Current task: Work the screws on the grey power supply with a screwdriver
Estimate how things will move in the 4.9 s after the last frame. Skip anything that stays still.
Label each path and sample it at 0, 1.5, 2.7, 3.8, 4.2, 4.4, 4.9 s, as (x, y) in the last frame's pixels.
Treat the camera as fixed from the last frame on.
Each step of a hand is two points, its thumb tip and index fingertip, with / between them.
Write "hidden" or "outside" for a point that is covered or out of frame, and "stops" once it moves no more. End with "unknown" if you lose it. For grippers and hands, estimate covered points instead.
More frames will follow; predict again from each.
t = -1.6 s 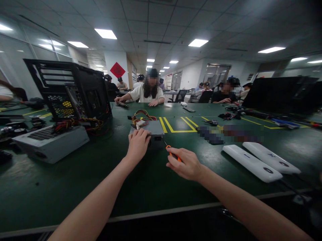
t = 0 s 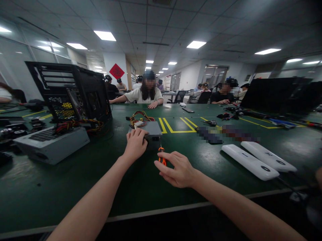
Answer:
orange and black screwdriver: (162, 155) (167, 153) (167, 155) (166, 156) (168, 153) (168, 156) (167, 156)
right hand: (161, 173)/(156, 165) (162, 165)/(163, 160) (166, 163)/(161, 160) (166, 167)/(161, 163) (165, 164)/(164, 157) (168, 163)/(161, 159) (166, 165)/(161, 163)

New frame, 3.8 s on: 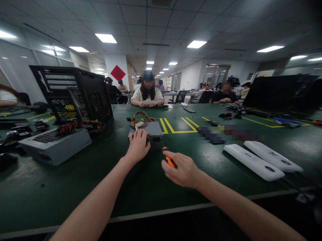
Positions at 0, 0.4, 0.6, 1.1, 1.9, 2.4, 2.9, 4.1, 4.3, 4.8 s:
right hand: (167, 168)/(162, 164) (166, 164)/(166, 158) (169, 163)/(162, 159) (168, 165)/(163, 163) (167, 167)/(163, 162) (166, 165)/(160, 160) (167, 165)/(161, 161) (168, 162)/(163, 160) (168, 163)/(160, 159) (169, 161)/(163, 159)

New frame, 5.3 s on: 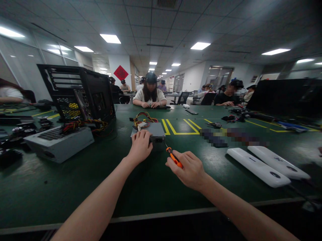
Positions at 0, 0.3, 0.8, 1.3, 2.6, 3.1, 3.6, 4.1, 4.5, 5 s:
orange and black screwdriver: (173, 156) (173, 155) (173, 157) (172, 157) (166, 159) (165, 158) (168, 154) (167, 158) (171, 158) (169, 156)
right hand: (170, 164)/(167, 160) (170, 164)/(170, 159) (166, 166)/(175, 162) (168, 167)/(168, 164) (167, 177)/(159, 168) (167, 173)/(158, 167) (172, 164)/(165, 157) (168, 167)/(167, 159) (170, 163)/(172, 159) (171, 162)/(168, 157)

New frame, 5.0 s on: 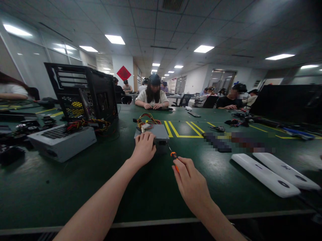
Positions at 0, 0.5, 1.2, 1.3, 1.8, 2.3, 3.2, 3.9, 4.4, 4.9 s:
orange and black screwdriver: (175, 161) (176, 154) (176, 153) (177, 153) (177, 159) (175, 161) (174, 165) (175, 159) (177, 157) (179, 159)
right hand: (177, 167)/(174, 162) (178, 162)/(175, 157) (173, 160)/(177, 155) (175, 160)/(178, 154) (178, 169)/(174, 166) (176, 176)/(170, 170) (171, 180)/(172, 168) (174, 173)/(173, 164) (180, 172)/(174, 167) (179, 168)/(175, 164)

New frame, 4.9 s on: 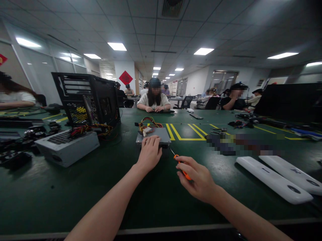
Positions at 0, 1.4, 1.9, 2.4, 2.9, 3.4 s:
orange and black screwdriver: (181, 164) (185, 159) (189, 156) (189, 156) (180, 160) (187, 158)
left hand: (160, 148)/(162, 140) (167, 147)/(165, 142) (166, 147)/(165, 142) (167, 147)/(166, 142) (167, 147)/(166, 142) (168, 149)/(167, 141)
right hand: (181, 173)/(177, 169) (184, 165)/(184, 159) (188, 160)/(187, 155) (187, 157)/(189, 154) (182, 166)/(180, 161) (187, 161)/(186, 159)

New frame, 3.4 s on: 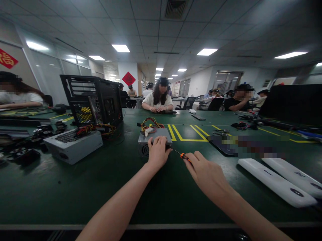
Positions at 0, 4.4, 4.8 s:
grey power supply with coloured cables: (155, 141) (81, 152) (108, 150)
orange and black screwdriver: (187, 158) (112, 140) (135, 139)
left hand: (169, 149)/(168, 141) (49, 161)/(55, 156) (81, 142)/(88, 142)
right hand: (186, 160)/(186, 159) (94, 151)/(111, 138) (127, 138)/(130, 138)

